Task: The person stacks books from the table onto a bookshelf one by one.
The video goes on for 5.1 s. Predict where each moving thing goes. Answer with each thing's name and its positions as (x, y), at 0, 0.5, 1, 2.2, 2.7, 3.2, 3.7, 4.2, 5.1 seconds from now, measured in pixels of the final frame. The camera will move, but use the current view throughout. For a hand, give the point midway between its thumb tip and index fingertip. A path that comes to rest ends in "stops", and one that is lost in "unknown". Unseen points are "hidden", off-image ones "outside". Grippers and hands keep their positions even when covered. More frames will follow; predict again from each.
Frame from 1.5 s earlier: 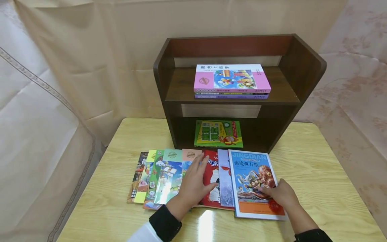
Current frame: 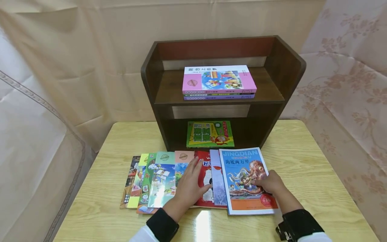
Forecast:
blue book with octopus cover: (248, 180) (246, 177) (236, 180) (228, 185) (226, 185) (224, 174) (218, 157) (211, 143) (211, 135)
left hand: (208, 172) (207, 172) (202, 170) (200, 175) (197, 178) (196, 172) (192, 162) (189, 153) (189, 143)
right hand: (259, 181) (261, 172) (248, 169) (235, 164) (234, 161) (241, 156) (249, 140) (236, 151) (237, 145)

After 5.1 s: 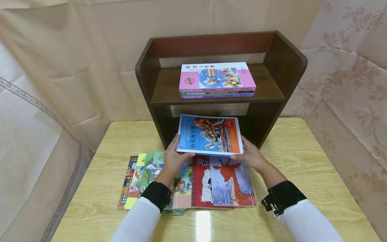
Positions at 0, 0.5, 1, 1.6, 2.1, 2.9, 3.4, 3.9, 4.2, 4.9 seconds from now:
left hand: (187, 143) (188, 142) (190, 141) (191, 142) (191, 140) (189, 139) (188, 140) (193, 152) (210, 170) (221, 181)
right hand: (236, 144) (234, 143) (232, 142) (232, 142) (232, 140) (232, 141) (239, 140) (248, 152) (251, 161) (249, 167)

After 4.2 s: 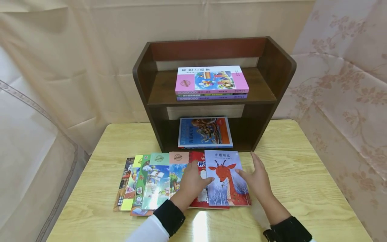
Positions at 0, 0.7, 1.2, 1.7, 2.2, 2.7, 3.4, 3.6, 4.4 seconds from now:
lavender book with red deer cover: (227, 177) (227, 177) (228, 177) (227, 177) (223, 181) (223, 178) (216, 161) (215, 159) (216, 163)
left hand: (206, 170) (217, 181) (216, 181) (215, 182) (210, 180) (210, 178) (203, 168) (203, 167) (192, 159)
right hand: (246, 161) (244, 167) (244, 168) (247, 167) (247, 166) (245, 169) (236, 168) (235, 164) (237, 157)

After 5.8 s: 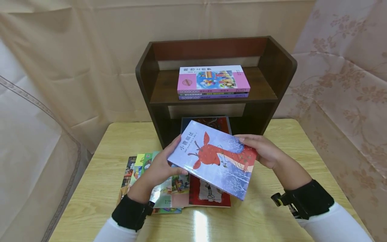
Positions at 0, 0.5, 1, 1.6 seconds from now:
lavender book with red deer cover: (213, 158) (211, 142) (205, 121) (211, 96)
left hand: (186, 151) (181, 144) (174, 133) (180, 107)
right hand: (236, 138) (249, 129) (243, 130) (246, 107)

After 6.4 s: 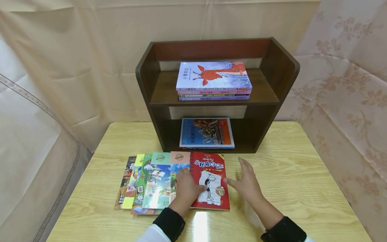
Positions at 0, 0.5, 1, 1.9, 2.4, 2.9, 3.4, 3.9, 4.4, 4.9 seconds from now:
red Wimpy Kid book: (209, 180) (209, 180) (210, 180) (209, 181) (211, 177) (212, 168) (213, 168) (214, 171) (214, 180) (218, 184)
left hand: (198, 179) (199, 180) (199, 182) (199, 181) (201, 177) (202, 171) (201, 169) (196, 170) (188, 167) (195, 173)
right hand: (234, 167) (229, 177) (232, 176) (233, 175) (230, 172) (229, 168) (230, 162) (231, 162) (228, 165) (228, 166)

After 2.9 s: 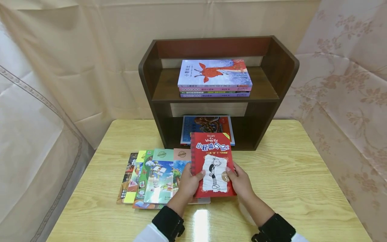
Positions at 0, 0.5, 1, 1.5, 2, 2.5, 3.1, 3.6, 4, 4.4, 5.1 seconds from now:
red Wimpy Kid book: (213, 164) (213, 164) (215, 167) (214, 176) (218, 180) (220, 180) (216, 173) (208, 154) (205, 148) (204, 142) (207, 137)
left hand: (202, 167) (202, 165) (197, 166) (189, 163) (195, 169) (197, 169) (193, 165) (187, 154) (184, 151) (184, 147) (190, 141)
right hand: (230, 165) (230, 159) (231, 159) (228, 162) (229, 163) (230, 163) (233, 154) (237, 144) (230, 145) (225, 148) (228, 145)

